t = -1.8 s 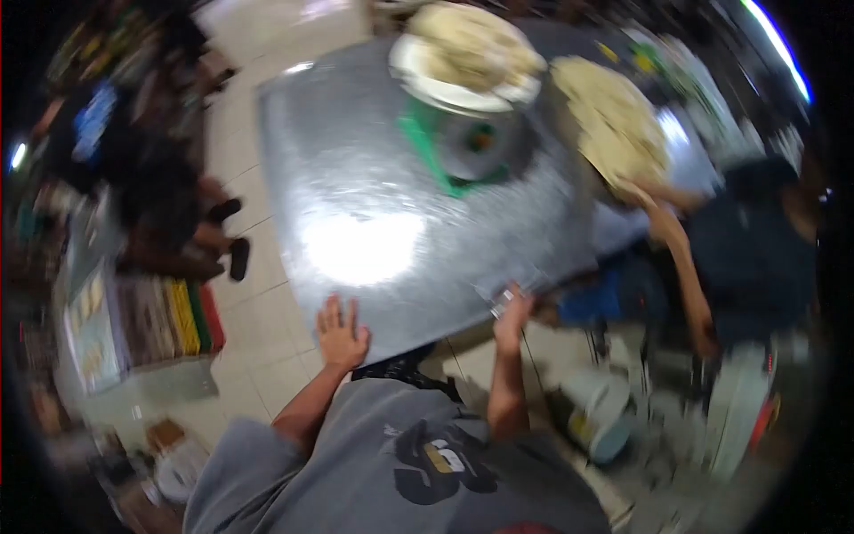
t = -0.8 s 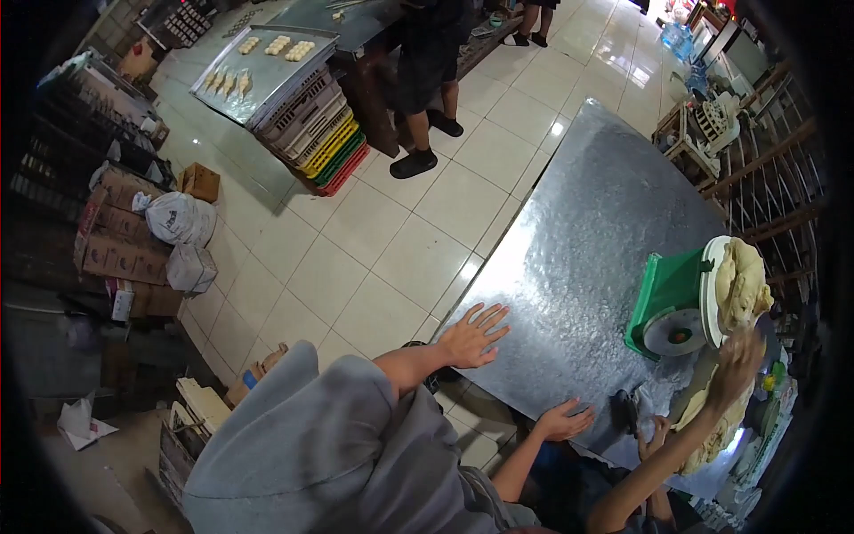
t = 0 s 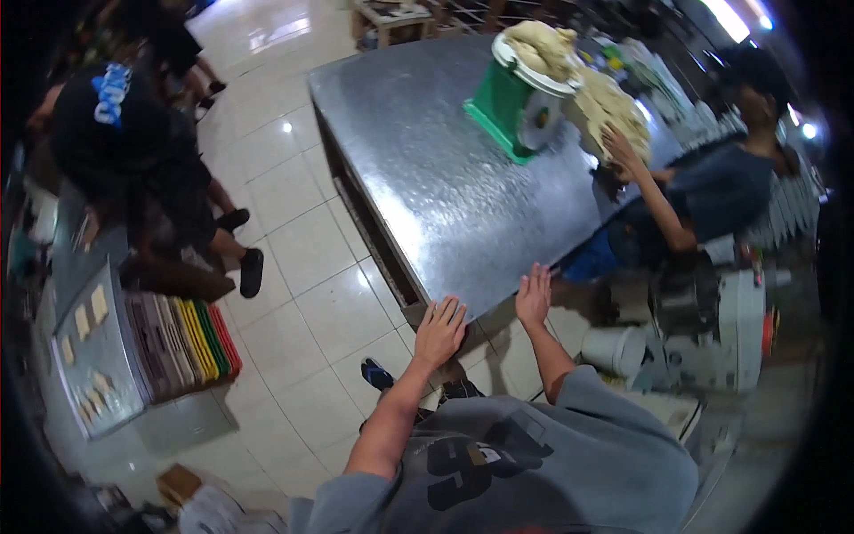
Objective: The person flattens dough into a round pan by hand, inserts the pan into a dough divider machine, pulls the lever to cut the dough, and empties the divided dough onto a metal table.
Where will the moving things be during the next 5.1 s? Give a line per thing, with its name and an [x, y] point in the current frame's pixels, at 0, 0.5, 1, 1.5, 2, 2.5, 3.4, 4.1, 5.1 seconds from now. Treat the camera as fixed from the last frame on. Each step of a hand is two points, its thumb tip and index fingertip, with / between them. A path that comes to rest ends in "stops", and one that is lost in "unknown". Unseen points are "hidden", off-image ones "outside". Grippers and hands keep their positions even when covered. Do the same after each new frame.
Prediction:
left hand: [460, 327]/[461, 309] [259, 454]/[263, 458] [343, 399]/[346, 399] [270, 422]/[274, 424] [330, 409]/[330, 412] [325, 372]/[326, 375] [266, 326]/[269, 334] [233, 105]/[235, 113] [246, 92]/[246, 97]
right hand: [525, 279]/[540, 265] [476, 306]/[501, 297] [474, 303]/[497, 298] [489, 297]/[493, 309] [488, 299]/[494, 311] [497, 307]/[502, 322] [487, 245]/[502, 255] [395, 140]/[401, 150] [384, 76]/[379, 82]

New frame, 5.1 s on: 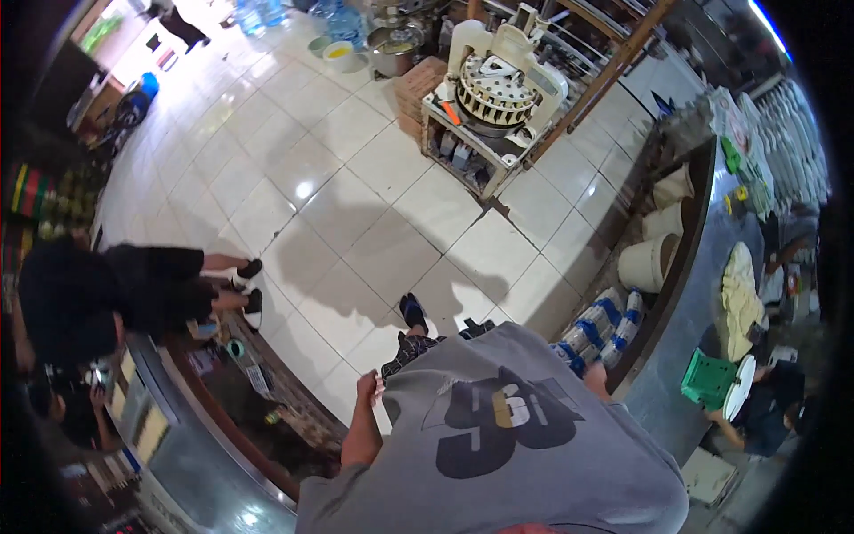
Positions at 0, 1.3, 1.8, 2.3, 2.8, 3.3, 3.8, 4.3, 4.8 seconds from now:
round metal pan with orange handle: [483, 117] [472, 144] [460, 144] [435, 167] [517, 279] [652, 305] [675, 314] [696, 310] [696, 310]
left hand: [368, 366]/[371, 370] [295, 118]/[299, 120] [340, 59]/[340, 64] [377, 95]/[373, 98] [456, 151]/[452, 154] [550, 189]/[547, 191] [587, 188]/[580, 189] [627, 200]/[619, 200] [655, 152]/[650, 155]
right hand: [587, 345]/[579, 348] [454, 141]/[448, 142] [444, 164]/[438, 163] [411, 203]/[405, 209] [463, 286]/[452, 285] [626, 308]/[620, 306] [669, 324]/[667, 321] [723, 271]/[716, 271] [712, 213]/[718, 221]

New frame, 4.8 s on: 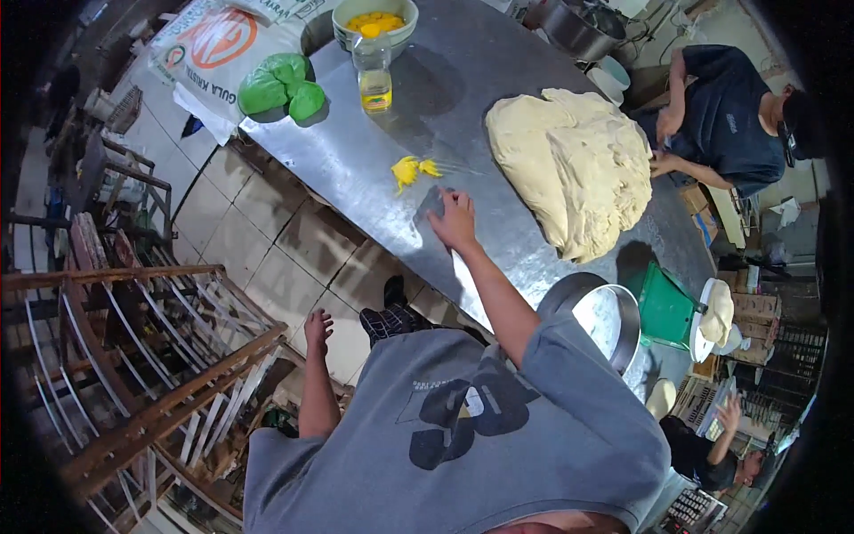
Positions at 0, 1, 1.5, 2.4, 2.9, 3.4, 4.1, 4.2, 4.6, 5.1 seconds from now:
round metal pan with orange handle: [594, 320] [594, 320] [594, 320] [582, 333] [582, 336] [579, 342] [576, 346] [580, 349] [583, 340] [578, 335]
small dab of yellow margarine: hidden [477, 271] [514, 304] [560, 348] hidden hidden hidden hidden hidden hidden
left hand: [321, 310]/[325, 310] [357, 324]/[359, 325] [406, 354]/[401, 351] [541, 333]/[543, 309] [543, 335]/[550, 320] [544, 333]/[546, 320] [550, 332]/[559, 309] [548, 337]/[559, 311] [550, 332]/[556, 305] [547, 323]/[547, 299]
right hand: [430, 216]/[442, 190] [480, 279]/[476, 270] [625, 361]/[636, 358] [573, 352]/[581, 334] [549, 338]/[559, 314] [539, 343]/[551, 318] [597, 351]/[596, 376] [612, 332]/[614, 358] [544, 360]/[549, 338] [531, 355]/[540, 335]

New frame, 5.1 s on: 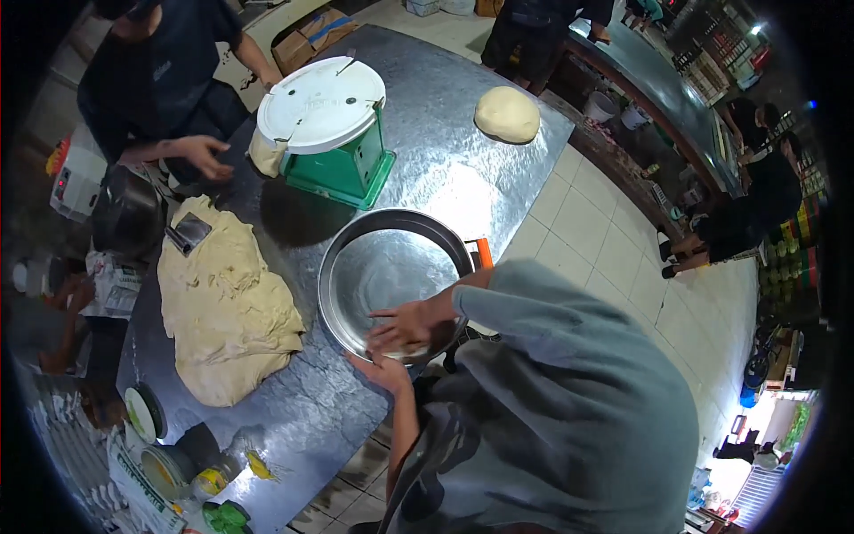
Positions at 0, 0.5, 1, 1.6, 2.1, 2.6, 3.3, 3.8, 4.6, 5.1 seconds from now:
round metal pan with orange handle: [396, 286] [400, 276] [413, 276] [403, 290] [395, 292] [405, 273] [404, 267] [408, 250] [406, 260] [406, 260]
round portion of dough: [507, 115] [507, 115] [507, 115] [507, 115] [507, 115] [513, 111] [514, 122] [505, 154] [500, 155] [496, 163]
left hand: [371, 353]/[346, 351] [365, 339]/[340, 332] [387, 342]/[356, 334] [371, 351]/[348, 340] [381, 350]/[371, 346] [427, 298]/[414, 309] [495, 234]/[474, 240] [497, 219]/[486, 222] [501, 139]/[480, 124] [507, 122]/[498, 107]
right hand: [414, 355]/[384, 360] [367, 290]/[408, 272] [420, 242]/[456, 234] [425, 341]/[401, 347] [492, 198]/[486, 194] [501, 99]/[500, 84] [513, 89]/[504, 102] [533, 117]/[526, 117] [487, 169]/[461, 147] [477, 163]/[457, 149]

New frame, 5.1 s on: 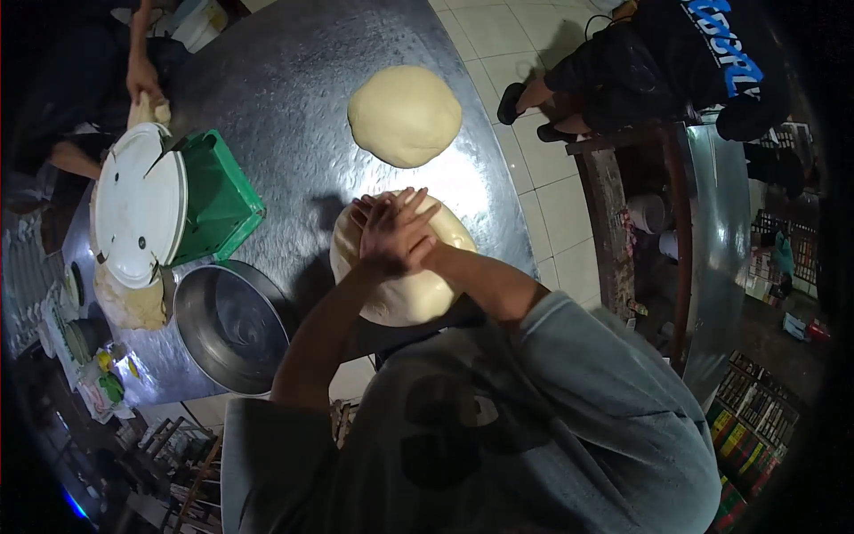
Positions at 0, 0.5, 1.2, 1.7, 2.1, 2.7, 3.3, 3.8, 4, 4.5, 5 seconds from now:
round portion of dough: [402, 262] [407, 248] [410, 253] [407, 259] [402, 263] [408, 257] [401, 252] [399, 253] [407, 254] [415, 248] [410, 349]
left hand: [429, 242]/[437, 210] [469, 232]/[476, 206] [469, 271]/[470, 242] [425, 289]/[419, 262] [370, 267]/[350, 243] [339, 263]/[329, 247] [376, 274]/[337, 253] [396, 290]/[351, 275] [421, 302]/[404, 280] [394, 209]/[355, 201] [397, 425]/[391, 410]
right hand: [382, 247]/[370, 216] [471, 229]/[477, 201] [443, 296]/[434, 263] [393, 309]/[373, 287] [348, 296]/[329, 269] [349, 232]/[342, 199] [424, 224]/[422, 183] [428, 248]/[436, 210] [427, 297]/[421, 267] [494, 265]/[502, 248] [442, 314]/[432, 301]

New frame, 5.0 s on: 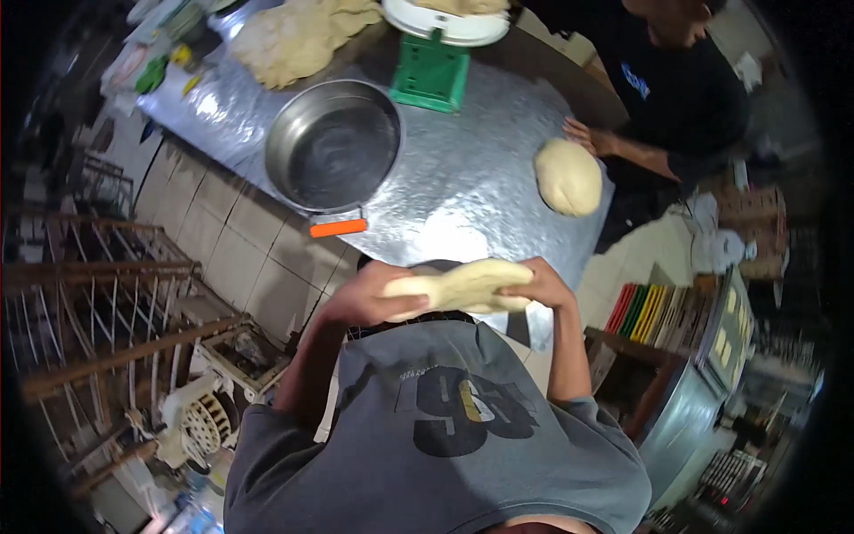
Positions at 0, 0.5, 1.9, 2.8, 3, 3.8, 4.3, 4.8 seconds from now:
round metal pan with orange handle: [334, 146] [334, 146] [382, 262] [295, 397] [286, 401] [226, 440] stops
round portion of dough: [458, 287] [290, 133] [372, 267] [285, 404] [278, 409] hidden hidden hidden
long steel divider lever: hidden hidden hidden hidden [84, 323] [84, 323] [72, 346] [224, 420]
left hand: [424, 310]/[425, 298] [229, 136]/[252, 130] [353, 316]/[347, 301] [283, 428]/[280, 426] [266, 437]/[268, 434] [350, 504]/[355, 500] [282, 508]/[285, 505] [231, 483]/[236, 479]
right hand: [502, 287]/[501, 275] [363, 105]/[366, 109] [451, 208]/[451, 231] [310, 384]/[318, 388] [321, 413]/[321, 417] [129, 387]/[137, 386] unknown

